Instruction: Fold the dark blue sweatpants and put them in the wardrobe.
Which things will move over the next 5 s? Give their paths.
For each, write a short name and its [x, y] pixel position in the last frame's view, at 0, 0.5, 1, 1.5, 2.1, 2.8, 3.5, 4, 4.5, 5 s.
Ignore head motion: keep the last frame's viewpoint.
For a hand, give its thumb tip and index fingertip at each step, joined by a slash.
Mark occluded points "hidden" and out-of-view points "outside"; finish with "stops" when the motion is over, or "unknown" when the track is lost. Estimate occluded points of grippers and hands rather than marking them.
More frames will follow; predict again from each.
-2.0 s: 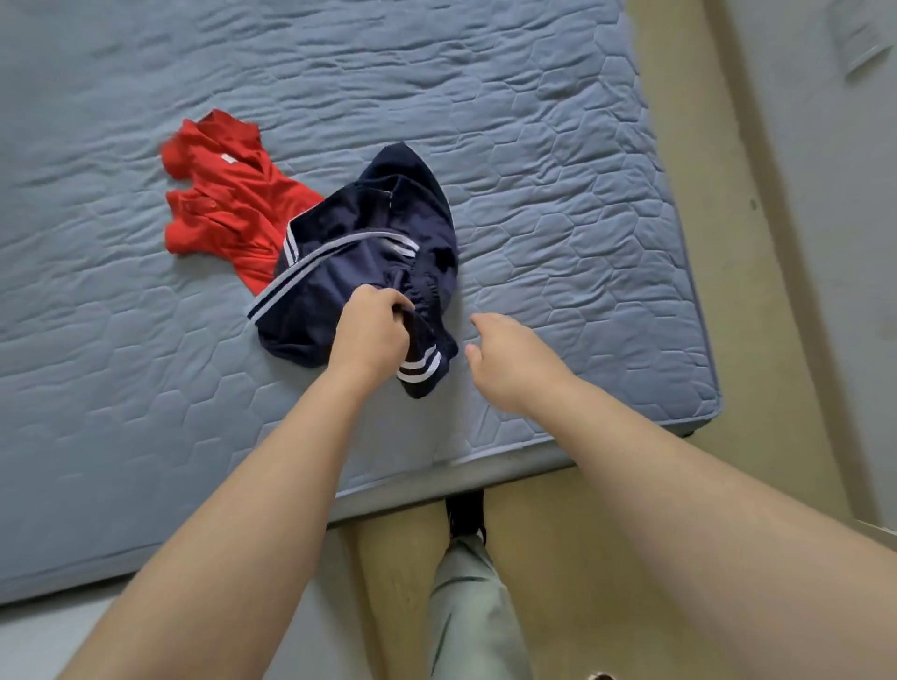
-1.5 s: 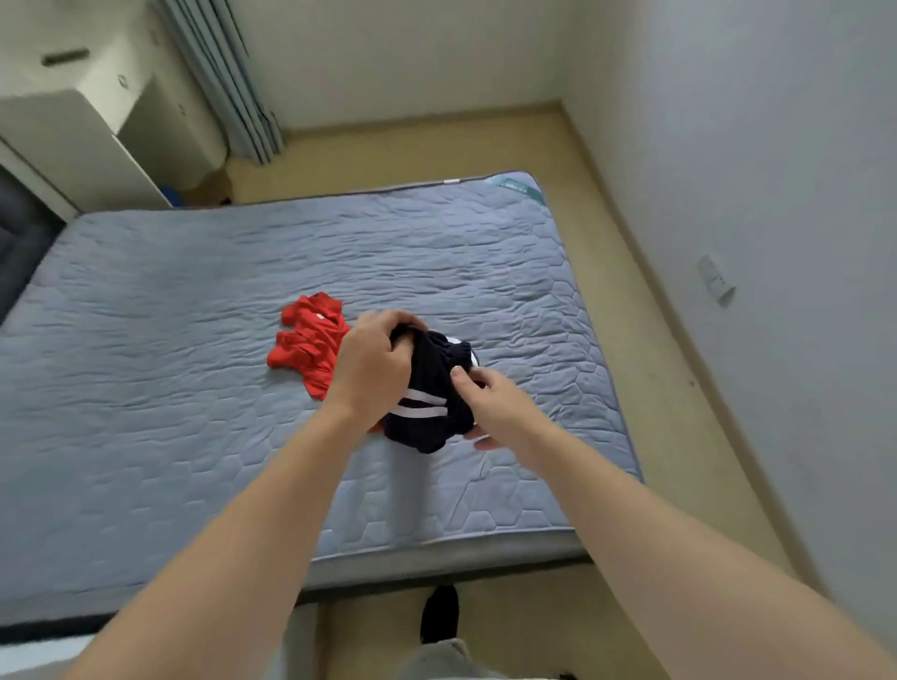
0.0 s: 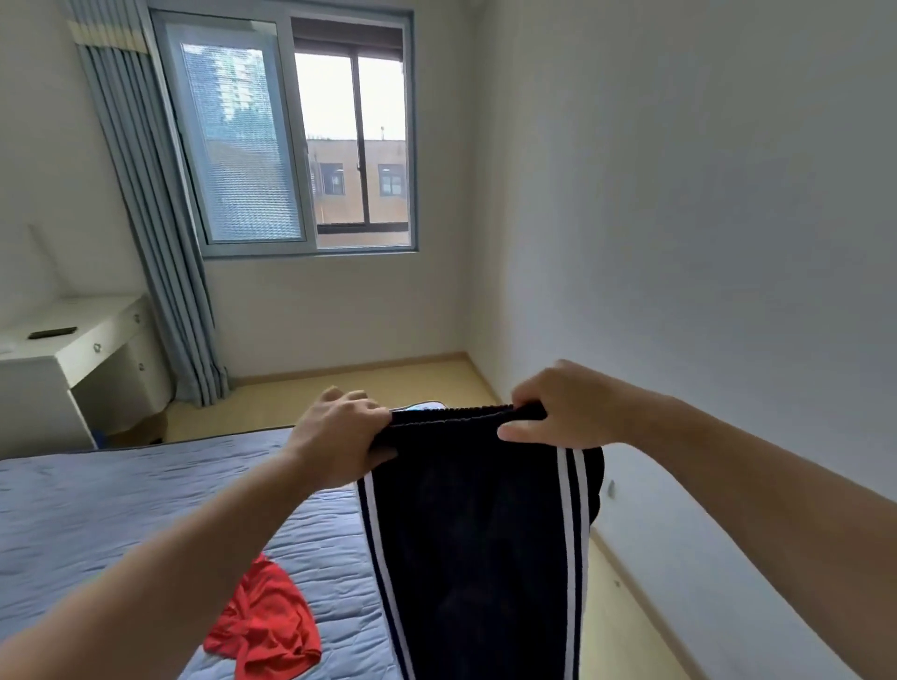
dark blue sweatpants with white stripes: [479, 547] [469, 488] [477, 485] [472, 511] [420, 523] [449, 548] [466, 546] [463, 529] [498, 514] [504, 526]
left hand: [399, 451]/[380, 430] [417, 353]/[406, 337] [412, 331]/[410, 303] [433, 341]/[439, 323] [440, 357]/[447, 337] [417, 424]/[419, 406] [457, 421]/[444, 402] [480, 383]/[478, 367] [479, 367]/[454, 364] [481, 372]/[462, 361]
right hand: [498, 427]/[542, 424] [553, 361]/[583, 358] [551, 327]/[576, 323] [576, 378]/[550, 356] [476, 442]/[451, 404] [433, 427]/[472, 420] [470, 429]/[522, 428] [525, 396]/[549, 391] [527, 384]/[547, 370] [530, 389]/[547, 379]

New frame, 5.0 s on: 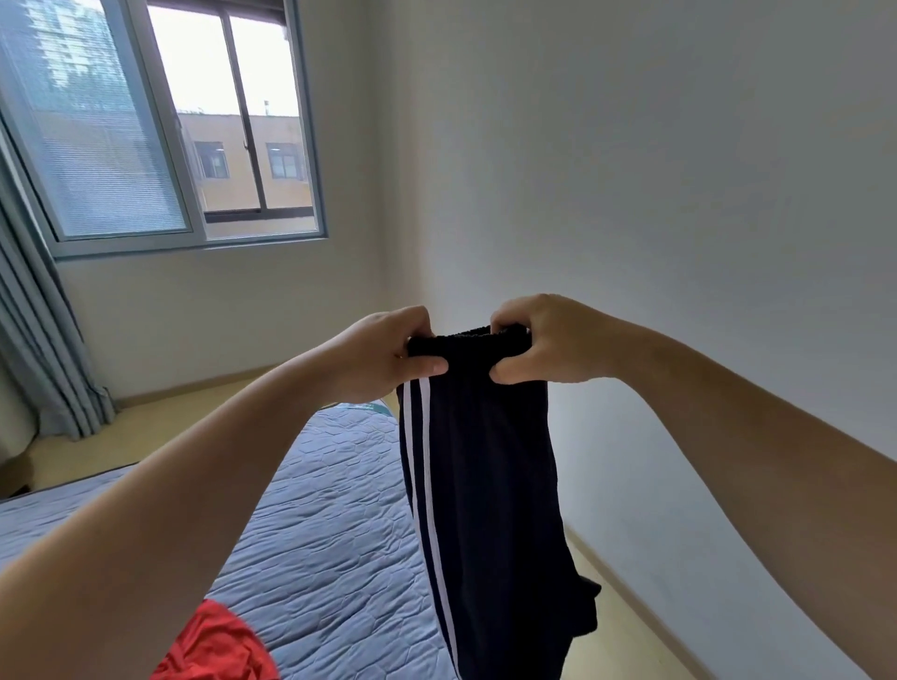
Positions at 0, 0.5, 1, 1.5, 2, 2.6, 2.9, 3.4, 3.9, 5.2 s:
dark blue sweatpants with white stripes: [491, 519] [426, 494] [413, 433] [439, 385] [445, 400] [406, 389] [378, 324] [362, 349] [418, 470] [459, 535]
left hand: [443, 362]/[422, 353] [408, 357]/[397, 358] [393, 295]/[390, 298] [400, 258]/[400, 256] [388, 276]/[396, 283] [350, 285]/[345, 286] [322, 252]/[321, 248] [344, 340]/[341, 328] [411, 510]/[414, 497] [460, 639]/[462, 631]
right hand: [500, 374]/[515, 361] [449, 362]/[469, 357] [440, 382]/[434, 341] [494, 425]/[492, 429] [511, 437]/[501, 445] [439, 384]/[443, 388] [399, 330]/[403, 338] [406, 356]/[402, 363] [471, 503]/[470, 510] [502, 617]/[491, 613]

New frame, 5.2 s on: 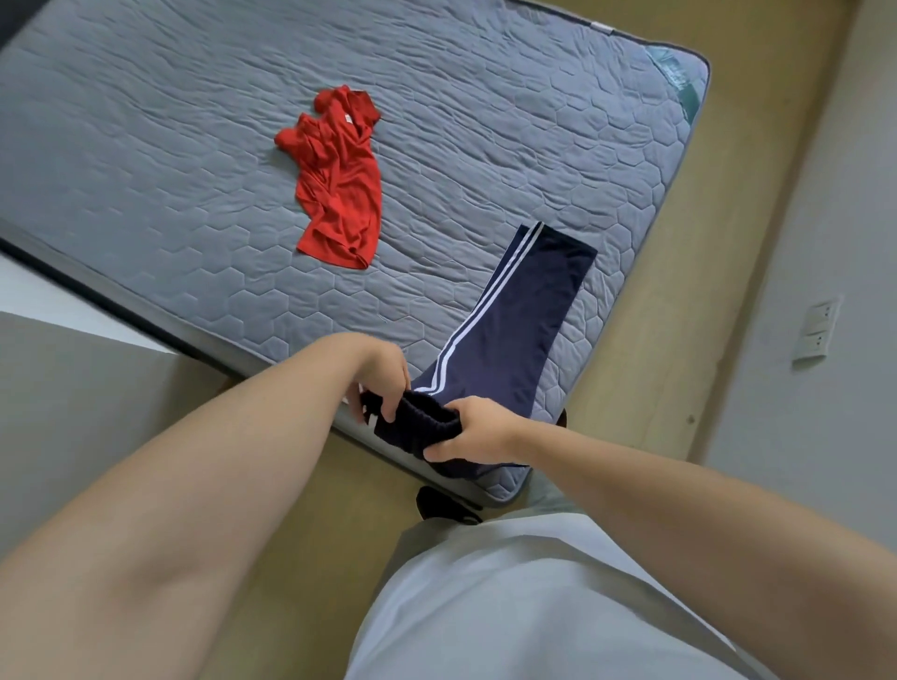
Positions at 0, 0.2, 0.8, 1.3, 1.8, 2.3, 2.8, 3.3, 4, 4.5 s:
dark blue sweatpants with white stripes: [498, 344] [512, 322] [551, 287] [539, 308] [529, 301] [530, 298] [530, 307] [533, 301] [509, 323] [503, 337]
left hand: [381, 417]/[399, 411] [430, 358]/[445, 356] [559, 251]/[559, 240] [549, 252]/[543, 244] [531, 246]/[525, 238] [536, 233]/[535, 230] [531, 239]/[532, 226] [552, 305]/[513, 274] [475, 270]/[493, 282] [468, 350]/[460, 351]
right hand: [427, 454]/[432, 435] [466, 393]/[472, 363] [581, 253]/[583, 249] [568, 257]/[575, 255] [555, 250]/[562, 243] [561, 244]/[565, 243] [544, 255]/[559, 247] [548, 255]/[552, 245] [505, 303]/[503, 283] [488, 379]/[475, 343]

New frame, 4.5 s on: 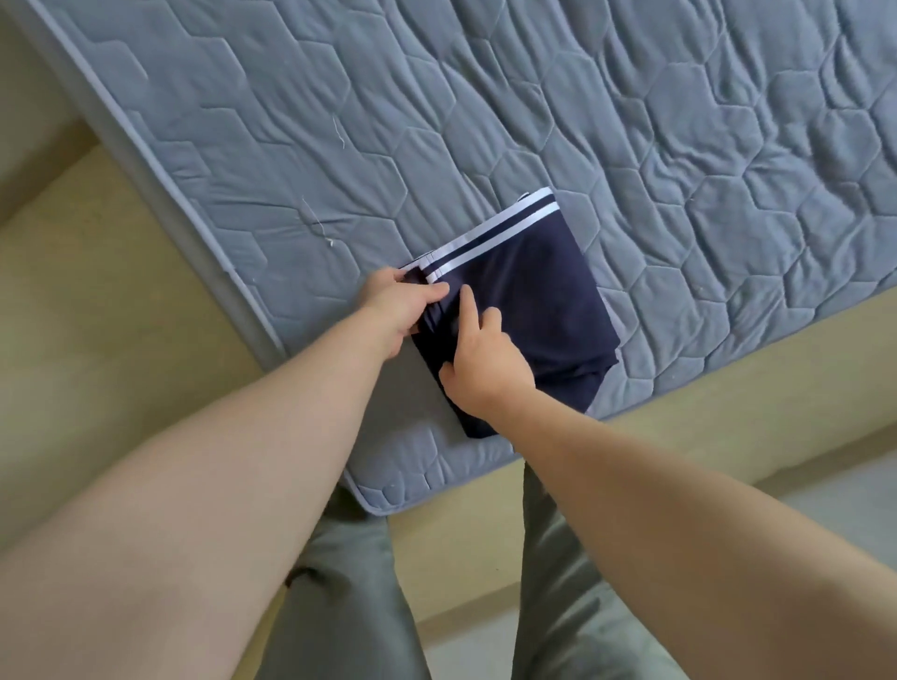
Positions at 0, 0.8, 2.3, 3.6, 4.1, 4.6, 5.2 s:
dark blue sweatpants with white stripes: [521, 308] [480, 331] hidden hidden hidden hidden hidden
left hand: [449, 293]/[436, 283] [467, 303]/[440, 311] unknown
right hand: [447, 364]/[469, 287] [491, 366]/[487, 398] unknown

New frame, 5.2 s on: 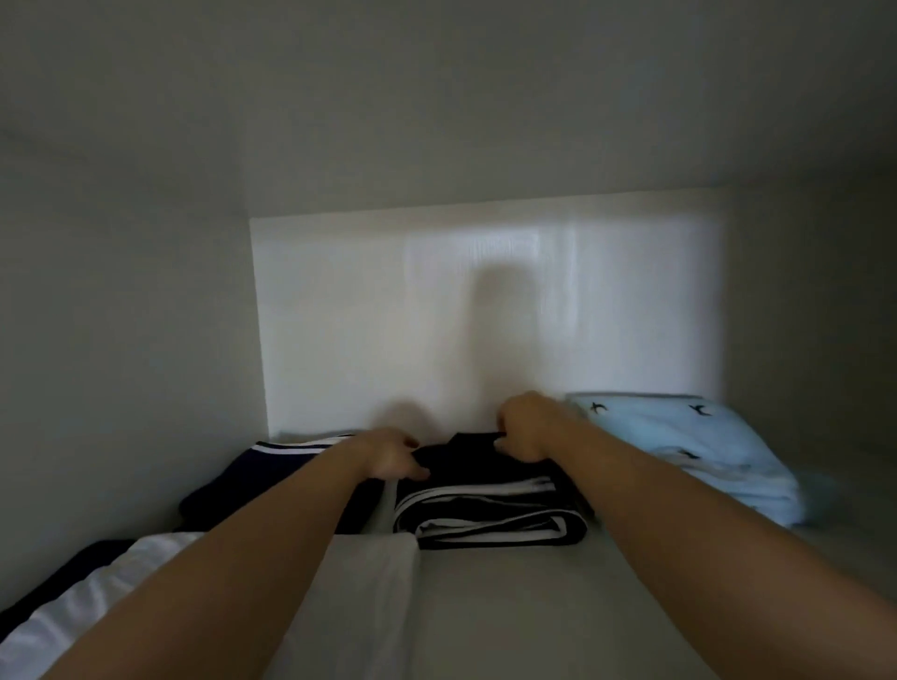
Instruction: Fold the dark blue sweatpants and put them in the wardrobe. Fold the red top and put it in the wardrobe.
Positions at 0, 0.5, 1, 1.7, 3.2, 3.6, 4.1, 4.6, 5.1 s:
left hand: [432, 477]/[418, 444] [434, 536]/[436, 512] [459, 519]/[436, 510] unknown
right hand: [503, 448]/[508, 430] [512, 514]/[496, 484] [512, 486]/[517, 486] unknown

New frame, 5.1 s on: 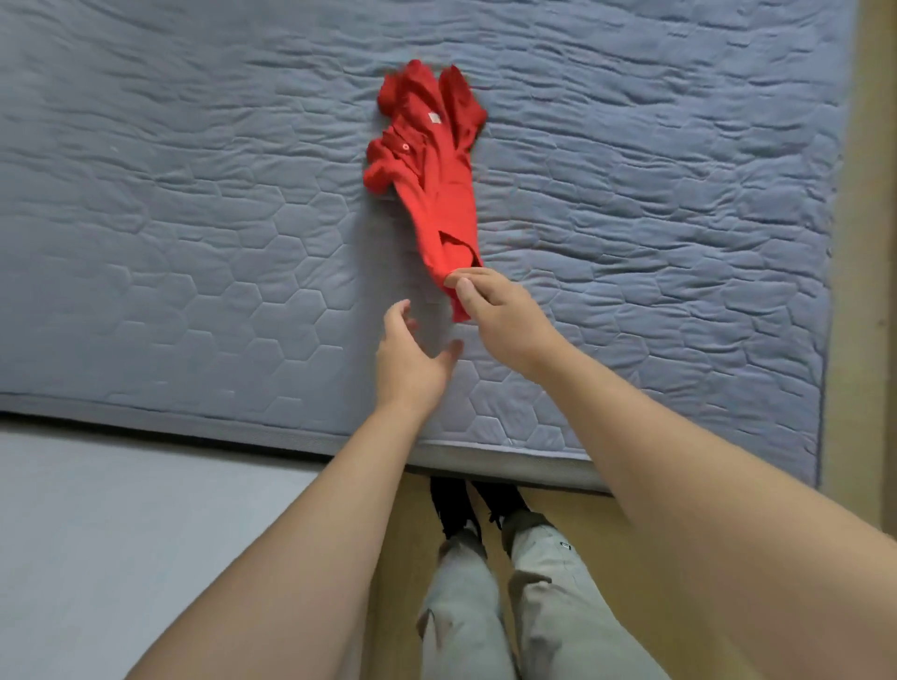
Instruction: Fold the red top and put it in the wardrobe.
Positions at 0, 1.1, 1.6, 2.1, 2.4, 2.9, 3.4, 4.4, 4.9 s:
red top: [435, 175] [718, 440] outside outside outside outside outside [802, 279] [887, 30]
right hand: [463, 283]/[447, 284] outside unknown

